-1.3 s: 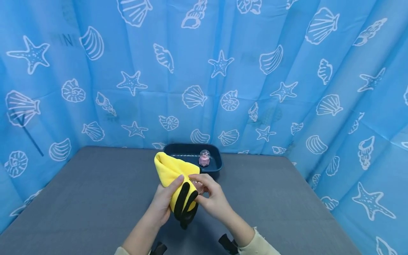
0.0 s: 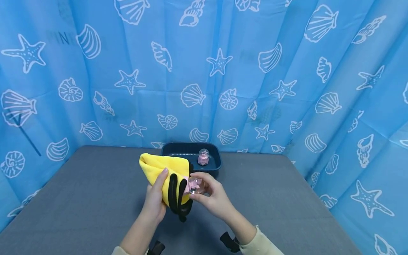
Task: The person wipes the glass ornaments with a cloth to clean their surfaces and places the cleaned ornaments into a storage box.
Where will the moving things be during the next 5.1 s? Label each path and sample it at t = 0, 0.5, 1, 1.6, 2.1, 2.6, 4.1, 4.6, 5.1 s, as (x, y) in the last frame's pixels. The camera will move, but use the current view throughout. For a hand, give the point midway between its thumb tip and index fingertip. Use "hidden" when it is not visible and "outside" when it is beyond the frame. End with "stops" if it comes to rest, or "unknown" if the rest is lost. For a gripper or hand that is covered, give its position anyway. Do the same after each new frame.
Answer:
yellow cloth with black trim: (168, 180) (173, 181) (171, 178) (167, 177) (173, 178) hidden hidden (174, 185) (160, 183)
snow globe with pink base: (194, 186) (193, 185) (194, 185) (194, 180) (196, 183) (200, 180) (193, 173) (194, 171) (191, 164)
left hand: (172, 169) (182, 176) (180, 175) (172, 169) (181, 174) unknown
right hand: (193, 185) (193, 183) (194, 182) (202, 175) (202, 174) (206, 172) (199, 172) (201, 165) (197, 157)

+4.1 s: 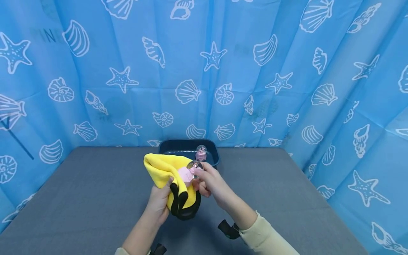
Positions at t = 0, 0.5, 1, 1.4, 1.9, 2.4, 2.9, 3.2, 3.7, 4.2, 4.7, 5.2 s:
yellow cloth with black trim: hidden (172, 184) (157, 182) (150, 181) (144, 180) (136, 178) (137, 179) (136, 180) (136, 182) (134, 180) (133, 178) (131, 178)
snow globe with pink base: (191, 171) (191, 169) (188, 162) (189, 155) (185, 153) stops
right hand: (197, 170) (198, 162) (194, 154) (194, 148) (189, 148) (189, 151) (190, 149) (191, 149) (190, 149) (193, 146) (200, 147) (197, 154)

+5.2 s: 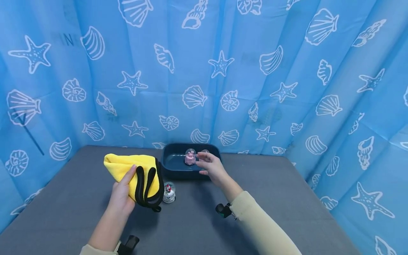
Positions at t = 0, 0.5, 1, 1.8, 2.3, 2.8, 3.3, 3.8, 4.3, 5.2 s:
yellow cloth with black trim: (136, 178) (134, 179) (130, 177) (128, 178) (129, 177) (129, 178) (133, 180) (137, 180) (144, 180) (162, 183)
snow globe with white base and red figure: (168, 193) (168, 193) (168, 193) (169, 192) (168, 192) (170, 191) (175, 188) (180, 183) (181, 178) hidden
left hand: (138, 165) (134, 166) (129, 164) (127, 165) (128, 165) (129, 165) (133, 166) (138, 166) (144, 165) (170, 175)
right hand: (201, 157) (195, 166) (185, 175) (173, 190) (171, 192) (173, 192) (177, 187) (181, 181) (182, 175) (176, 179)

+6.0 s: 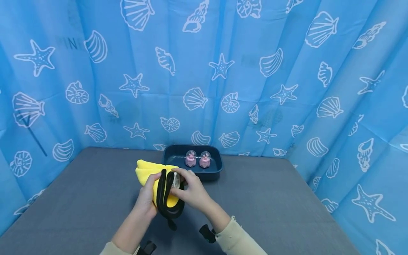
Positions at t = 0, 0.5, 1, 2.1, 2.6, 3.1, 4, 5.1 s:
yellow cloth with black trim: (160, 186) (158, 188) hidden (165, 192) (166, 193) (163, 193) (161, 193) (166, 192)
snow globe with white base and red figure: (175, 181) (170, 186) (168, 187) (180, 180) (182, 181) (179, 188) (176, 187) (180, 178)
right hand: (174, 180) (169, 187) (172, 186) (187, 177) (187, 177) (179, 188) (184, 180) (189, 173)

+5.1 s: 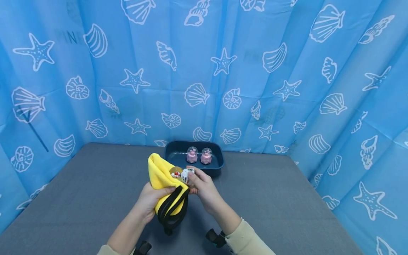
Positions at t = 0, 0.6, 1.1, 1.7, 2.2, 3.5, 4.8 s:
yellow cloth with black trim: (168, 189) (170, 189) (171, 191) (167, 183) (171, 180) (170, 185) (166, 187)
snow globe with white base and red figure: (182, 175) (186, 172) (183, 174) (190, 176) (186, 177) (189, 182) (187, 183)
left hand: (176, 184) (172, 174) (172, 174) (172, 171) (180, 176) (175, 174) (169, 174)
right hand: (190, 170) (194, 170) (186, 173) (196, 168) (186, 174) (185, 181) (186, 183)

